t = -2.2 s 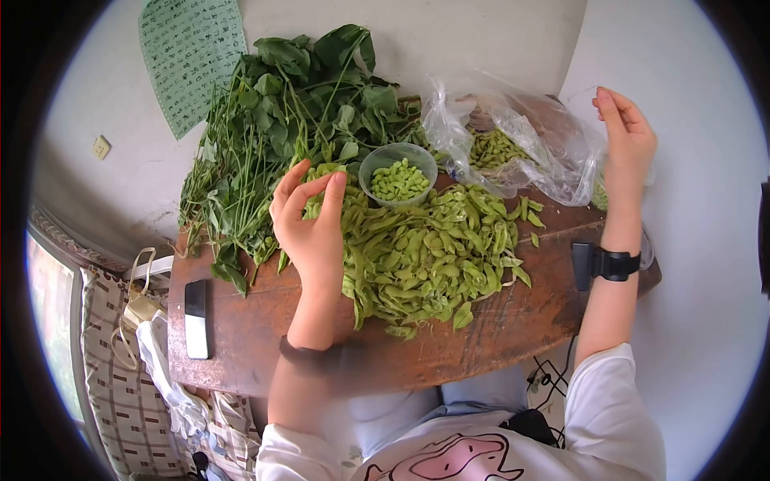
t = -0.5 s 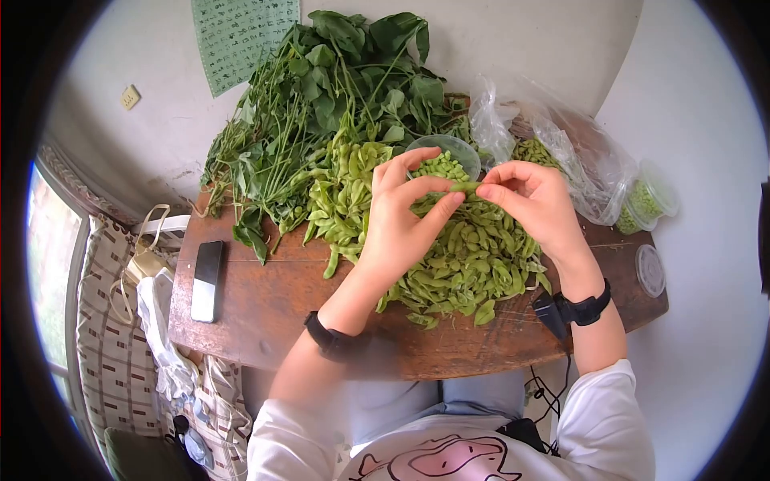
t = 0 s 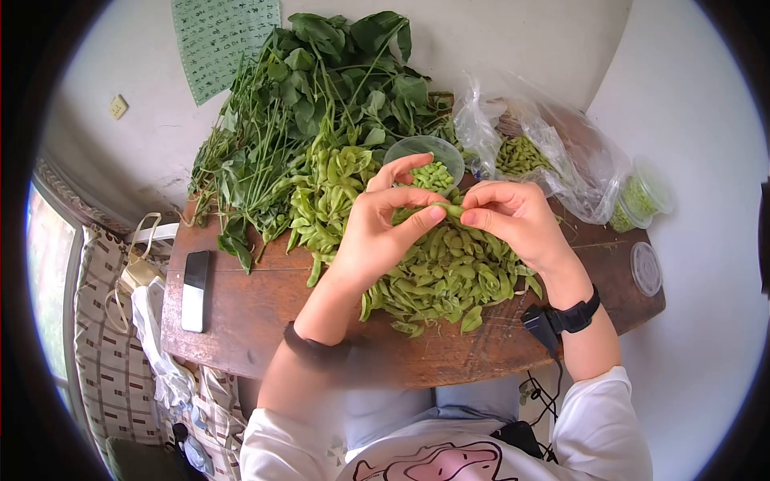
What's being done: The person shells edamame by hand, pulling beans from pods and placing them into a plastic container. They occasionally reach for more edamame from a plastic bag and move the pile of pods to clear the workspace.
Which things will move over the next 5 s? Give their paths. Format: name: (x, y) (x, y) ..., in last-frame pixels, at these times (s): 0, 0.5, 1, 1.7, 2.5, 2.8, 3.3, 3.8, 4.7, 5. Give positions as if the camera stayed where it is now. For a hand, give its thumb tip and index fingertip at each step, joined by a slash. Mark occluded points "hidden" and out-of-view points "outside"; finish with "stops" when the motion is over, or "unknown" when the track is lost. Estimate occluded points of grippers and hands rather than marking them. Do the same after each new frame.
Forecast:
green edamame pod: (452, 210) (464, 242) (463, 211) (453, 208) (464, 223) (460, 215) (445, 209) (448, 195) (455, 199) (458, 198)
left hand: (439, 214)/(441, 200) (446, 236)/(459, 238) (451, 219)/(453, 203) (428, 212)/(432, 202) (453, 232)/(458, 220) (449, 221)/(457, 208) (427, 207)/(425, 198) (378, 189)/(380, 180) (450, 216)/(451, 192) (445, 206)/(448, 188)
right hand: (466, 214)/(461, 209) (470, 250)/(466, 241) (474, 219)/(471, 214) (455, 223)/(458, 226) (470, 229)/(476, 225) (464, 223)/(473, 219) (453, 219)/(450, 213) (463, 204)/(459, 197) (462, 212)/(462, 206) (465, 207)/(460, 199)

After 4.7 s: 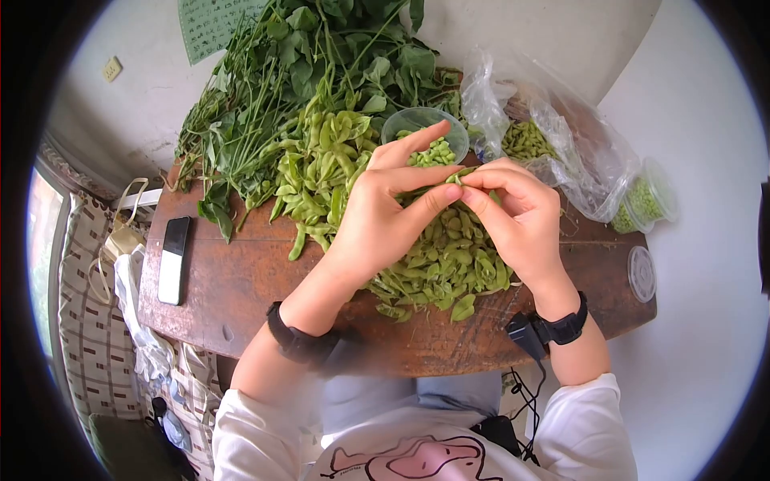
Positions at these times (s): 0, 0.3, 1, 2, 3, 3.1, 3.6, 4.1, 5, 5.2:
green edamame pod: (460, 176) (464, 174) (461, 168) (456, 180) (472, 159) (471, 160) (456, 175) (456, 177) hidden hidden
left hand: (453, 193)/(456, 167) (448, 182)/(454, 162) (454, 187)/(455, 159) (436, 179)/(444, 173) (418, 181)/(418, 178) (417, 179)/(420, 171) (446, 191)/(451, 166) (452, 191)/(457, 167) (412, 148)/(399, 125) (391, 146)/(384, 130)
right hand: (466, 191)/(467, 183) (471, 185)/(466, 176) (472, 188)/(468, 173) (472, 187)/(457, 175) (488, 174)/(485, 162) (486, 175)/(482, 165) (470, 196)/(472, 193) (477, 194)/(478, 188) (541, 145)/(543, 132) (549, 151)/(549, 150)

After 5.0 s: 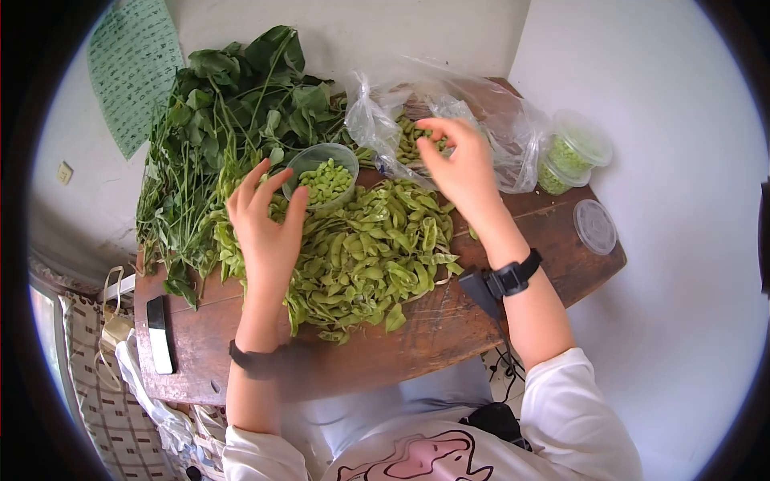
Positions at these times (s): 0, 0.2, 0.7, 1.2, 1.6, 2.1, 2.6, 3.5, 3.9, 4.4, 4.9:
green edamame pod: hidden hidden hidden (338, 207) (341, 206) (338, 213) (343, 230) (344, 209) (342, 205) (314, 161) (305, 150)
left hand: (300, 193)/(285, 176) (282, 198)/(274, 185) (279, 204)/(273, 187) (316, 215)/(326, 207) (328, 220)/(338, 220) (332, 227)/(349, 231) (339, 240)/(350, 250) (338, 225)/(352, 218) (336, 222)/(342, 213) (311, 178)/(305, 174) (301, 162)/(306, 161)
right hand: (422, 144)/(421, 131) (442, 144)/(442, 142) (413, 147)/(416, 146) (358, 192)/(353, 189) (347, 203)/(337, 195) (343, 218)/(330, 203) (348, 232)/(340, 220) (343, 219)/(331, 175) (342, 210)/(340, 159) (316, 162)/(318, 144) (305, 155)/(306, 141)

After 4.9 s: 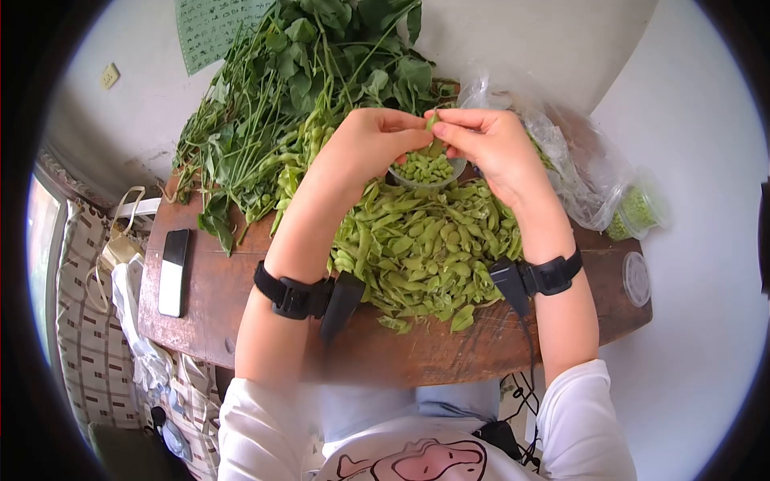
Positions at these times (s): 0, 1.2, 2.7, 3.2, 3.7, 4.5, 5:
green edamame pod: (432, 123) (429, 119) (416, 127) (425, 111) (425, 142) hidden hidden
left hand: (431, 133)/(425, 134) (424, 123)/(426, 117) (399, 131)/(385, 84) (418, 119)/(400, 78) (420, 129)/(407, 90) (307, 103)/(301, 99) (323, 80)/(326, 78)
right hand: (433, 127)/(430, 113) (431, 126)/(429, 124) (438, 125)/(432, 107) (433, 120)/(435, 109) (436, 131)/(434, 130) (542, 124)/(541, 123) (525, 145)/(525, 142)

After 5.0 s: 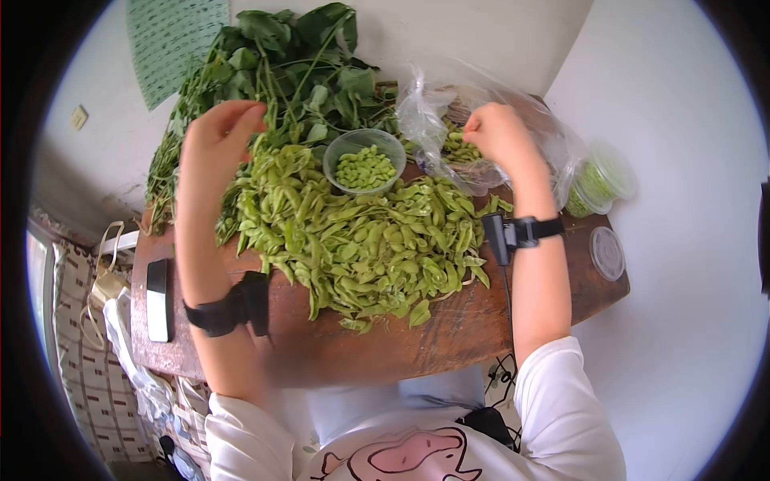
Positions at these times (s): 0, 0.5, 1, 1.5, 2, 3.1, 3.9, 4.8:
green edamame pod: hidden (390, 183) (392, 191) (394, 201) (393, 201) (401, 200) (386, 207) (384, 201)
left hand: (256, 110)/(261, 106) (378, 195)/(388, 200) (382, 203)/(390, 208) (383, 214)/(390, 224) (383, 215)/(391, 223) (381, 216)/(388, 204) (381, 219)/(386, 225) (383, 218)/(377, 213)
right hand: (467, 137)/(468, 134) (403, 179)/(395, 162) (397, 195)/(387, 181) (396, 207)/(383, 184) (392, 212)/(376, 172) (394, 210)/(393, 144) (388, 213)/(378, 157) (389, 207)/(382, 153)

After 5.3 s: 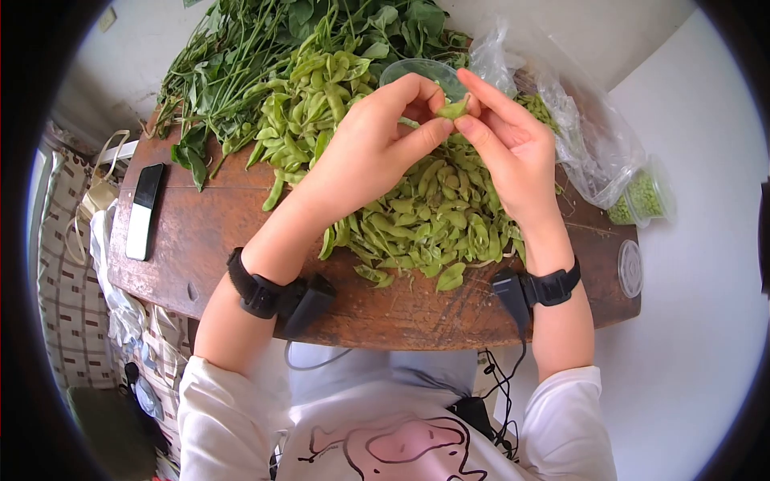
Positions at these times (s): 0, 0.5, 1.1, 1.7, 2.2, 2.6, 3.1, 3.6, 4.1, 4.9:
green edamame pod: (454, 109) (448, 45) (442, 64) (443, 56) (452, 41) (438, 108) (439, 131) (444, 138) (444, 128) (459, 127)
left hand: (447, 127)/(439, 113) (449, 49)/(433, 51) (443, 54)/(431, 63) (435, 59)/(423, 67) (443, 12)/(436, 38) (445, 124)/(436, 127) (433, 148)/(422, 142) (437, 156)/(428, 146) (438, 146)/(428, 138) (446, 126)/(438, 127)
right hand: (459, 122)/(458, 74) (461, 41)/(451, 39) (448, 58)/(443, 51) (444, 60)/(441, 55) (462, 52)/(460, 40) (464, 128)/(457, 112) (458, 144)/(458, 124) (457, 148)/(455, 130) (470, 136)/(461, 122) (470, 133)/(465, 119)

